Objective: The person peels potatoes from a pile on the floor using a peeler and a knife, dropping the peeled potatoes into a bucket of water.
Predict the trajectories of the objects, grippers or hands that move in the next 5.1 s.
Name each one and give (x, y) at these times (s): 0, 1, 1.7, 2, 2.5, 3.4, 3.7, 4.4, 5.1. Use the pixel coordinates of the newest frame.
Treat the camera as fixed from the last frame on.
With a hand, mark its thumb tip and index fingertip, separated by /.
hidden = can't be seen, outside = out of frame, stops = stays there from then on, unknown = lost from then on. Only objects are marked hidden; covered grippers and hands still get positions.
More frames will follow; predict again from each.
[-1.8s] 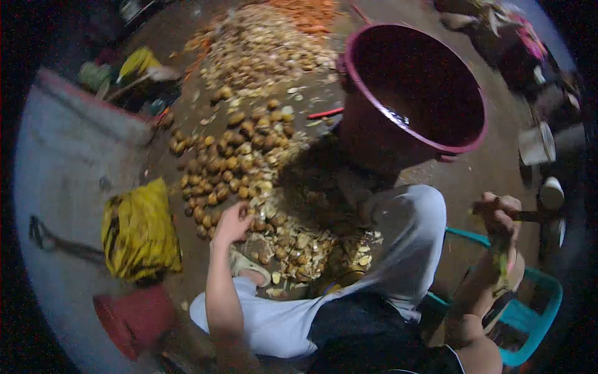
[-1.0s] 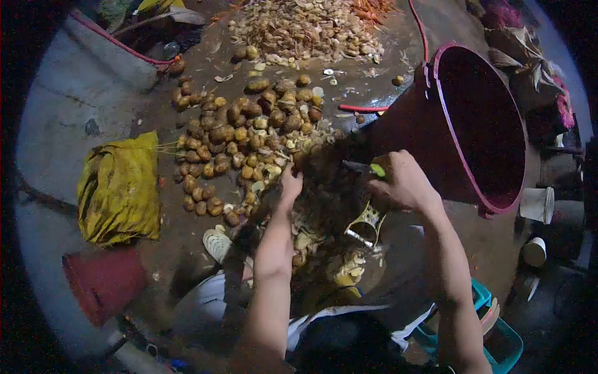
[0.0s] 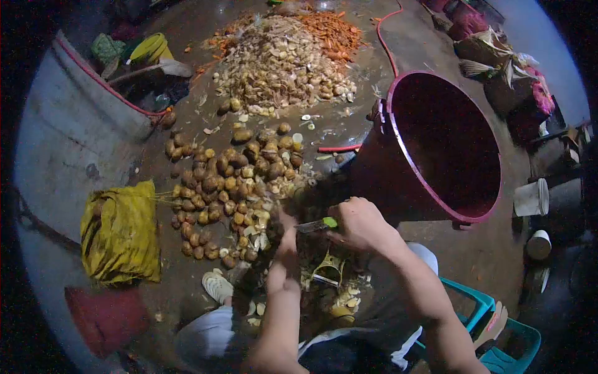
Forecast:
knife with green handle: (318, 224) (269, 295) (290, 295) (290, 293) (292, 275) (268, 310) (273, 292) (272, 306) (278, 309)
yellow-green peeler: (330, 267) (295, 320) (302, 324) hidden hidden hidden (284, 326) (286, 334) (288, 342)
potato: (279, 213) (264, 316) (265, 306) (272, 304) (274, 310) (252, 312) (247, 312) (250, 328) (260, 321)
left hand: (288, 218)/(280, 215) (272, 329)/(248, 312) (259, 316)/(249, 293) (278, 316)/(259, 300) (268, 326)/(253, 302) (262, 323)/(238, 303) (253, 322)/(231, 302) (258, 334)/(235, 322) (265, 334)/(244, 313)
right hand: (332, 233)/(338, 219) (297, 294)/(299, 287) (297, 312)/(312, 295) (296, 309)/(309, 296) (306, 283)/(309, 274) (288, 308)/(289, 301) (285, 302)/(290, 295) (281, 319)/(293, 303) (294, 315)/(298, 308)

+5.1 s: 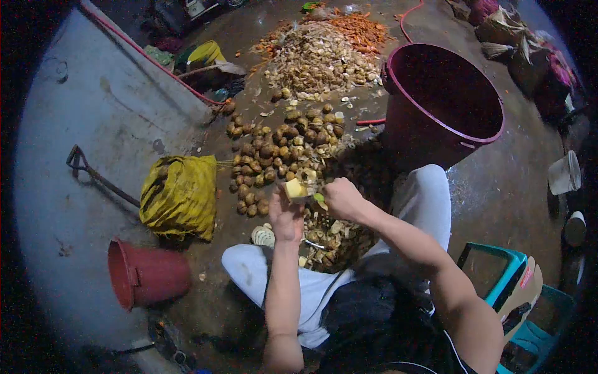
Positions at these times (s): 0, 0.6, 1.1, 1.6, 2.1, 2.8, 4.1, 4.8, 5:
knife with green handle: (312, 196) (312, 195) (317, 187) (313, 194) (314, 197) (312, 198) (345, 140) (343, 150) (345, 149)
yellow-green peeler: (318, 234) (317, 238) (329, 225) (323, 229) (317, 232) hidden (329, 183) (328, 187) (326, 192)
potato: (296, 189) (292, 192) (296, 194) (297, 192) (294, 191) (292, 190) (316, 205) stops
left hand: (298, 200)/(285, 183) (296, 200)/(282, 185) (297, 205)/(284, 184) (302, 203)/(285, 185) (299, 204)/(286, 182) (298, 205)/(288, 185) (320, 218)/(314, 193) (316, 217)/(311, 194) (314, 214)/(307, 191)
right hand: (325, 202)/(328, 198) (315, 207)/(327, 196) (320, 208)/(325, 198) (317, 202)/(327, 192) (319, 209)/(326, 198) (318, 205)/(327, 196) (340, 153)/(339, 142) (338, 163)/(334, 147) (335, 155)/(341, 148)

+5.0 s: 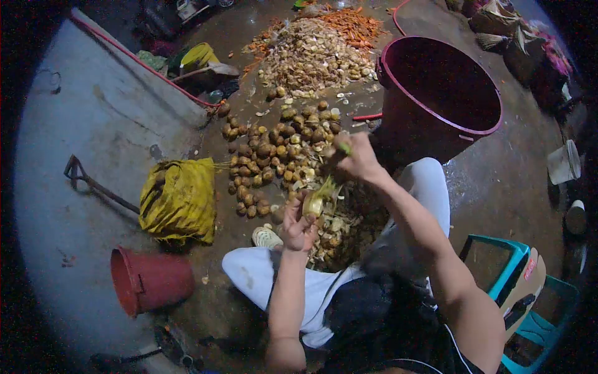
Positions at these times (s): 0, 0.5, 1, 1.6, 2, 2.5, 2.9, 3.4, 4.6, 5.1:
knife with green handle: (342, 147) (349, 133) (351, 133) (348, 136) (344, 137) (337, 148) (341, 145) (355, 131) (360, 134) (351, 143)
yellow-green peeler: (324, 192) (331, 175) (331, 173) (330, 176) (332, 177) (324, 192) (321, 190) (330, 176) (336, 171) (344, 189)
potato: (313, 205) (313, 206) (313, 204) (313, 205) (309, 193) (311, 201) (306, 199) (297, 193) (304, 203) (301, 206)
left hand: (313, 215)/(305, 191) (311, 217)/(308, 194) (305, 216)/(304, 195) (310, 215)/(307, 191) (299, 205)/(300, 188) (306, 212)/(305, 189) (301, 212)/(304, 190) (289, 208)/(294, 182) (293, 211)/(303, 198) (293, 213)/(294, 195)
right hand: (331, 153)/(338, 146) (341, 145)/(342, 139) (343, 147)/(344, 136) (340, 150)/(344, 139) (338, 152)/(340, 141) (326, 166)/(329, 146) (332, 162)/(333, 142) (344, 146)/(344, 131) (344, 137)/(354, 138) (341, 163)/(348, 145)

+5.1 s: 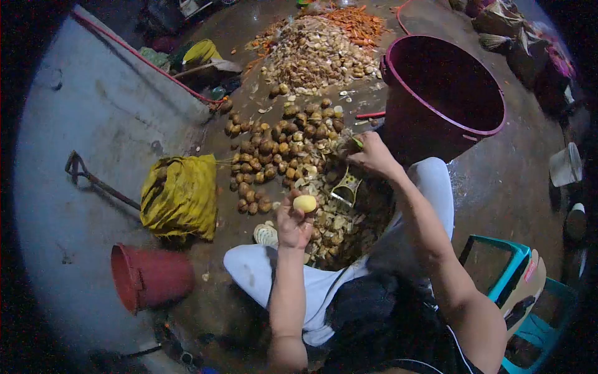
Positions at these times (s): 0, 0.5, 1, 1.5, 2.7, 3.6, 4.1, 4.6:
knife with green handle: (355, 140) (351, 145) (353, 150) (381, 139) (453, 112) (453, 111) (450, 110) (443, 106)
yellow-green peeler: (348, 187) (352, 195) (351, 198) (364, 183) (447, 147) (449, 141) (442, 141) (434, 138)
potato: (305, 204) (303, 198) (309, 196) (324, 190) hidden hidden hidden hidden
round brown potato: hidden hidden hidden hidden (347, 168) hidden hidden (349, 215)
left hand: (296, 210)/(297, 192) (298, 203)/(296, 191) (311, 203)/(304, 189) (323, 198)/(320, 182) (334, 182)/(332, 174) (343, 148)/(339, 137) (362, 178)/(358, 167) (355, 223)/(355, 211)
right hand: (345, 161)/(352, 143) (341, 165)/(347, 150) (343, 161)/(354, 150) (371, 156)/(374, 140) (434, 120)/(437, 131) (439, 115)/(439, 126) (434, 117)/(435, 127) (426, 114)/(429, 125)

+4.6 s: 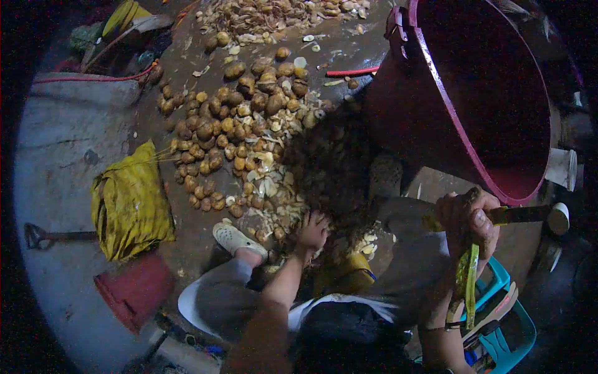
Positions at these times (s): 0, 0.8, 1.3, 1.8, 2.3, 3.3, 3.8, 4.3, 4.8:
knife with green handle: (509, 215) (515, 203) (511, 206) (486, 191) (483, 202) (429, 195) (383, 174) (391, 167) (375, 162)
yellow-green peeler: (466, 283) (464, 272) (456, 276) (429, 264) (416, 270) (361, 249) (327, 225) (335, 220) (318, 205)
round brown potato: (318, 221) (303, 215) (291, 181) hidden hidden hidden hidden hidden hidden
small brown potato: hidden hidden hidden (307, 115) (299, 166) hidden hidden hidden hidden
left hand: (326, 232)/(326, 216) (297, 220)/(298, 208) (298, 183)/(294, 182) (318, 115)/(315, 111) (301, 171)/(299, 163) (251, 177)/(243, 171) (262, 152)/(255, 136) (275, 179)/(266, 162) (251, 113)/(247, 101)
right hand: (476, 215)/(469, 225) (477, 194)/(472, 211) (468, 194)/(468, 210) (423, 195)/(438, 197) (428, 196)/(437, 214) (386, 190)/(404, 205) (349, 179)/(362, 155) (362, 187)/(380, 143) (340, 178)/(370, 138)

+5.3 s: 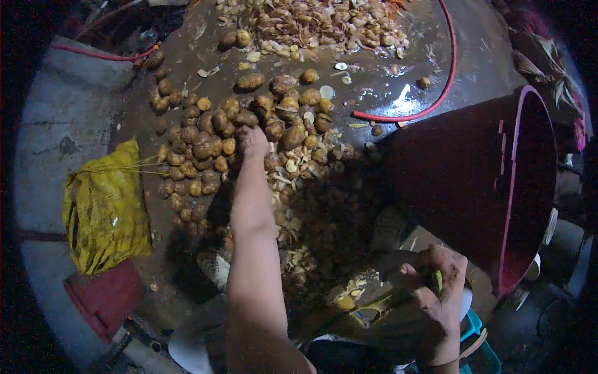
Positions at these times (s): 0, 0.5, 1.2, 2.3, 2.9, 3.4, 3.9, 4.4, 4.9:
knife with green handle: (437, 280) (382, 299) (317, 362) (314, 348) (306, 353) (324, 325) outside outside outside
yellow-green peeler: (376, 309) (361, 337) hidden hidden hidden hidden hidden hidden hidden
large brown potato: (247, 120) (288, 210) outside outside outside outside outside outside outside
left hand: (261, 141)/(253, 131) (290, 225)/(280, 195) outside outside outside outside/(244, 373) outside outside outside
right hand: (401, 294)/(431, 256) (382, 311)/(399, 296) (323, 369)/(334, 356) (324, 353)/(336, 343) (323, 355)/(327, 349) (325, 334)/(338, 321) outside outside outside

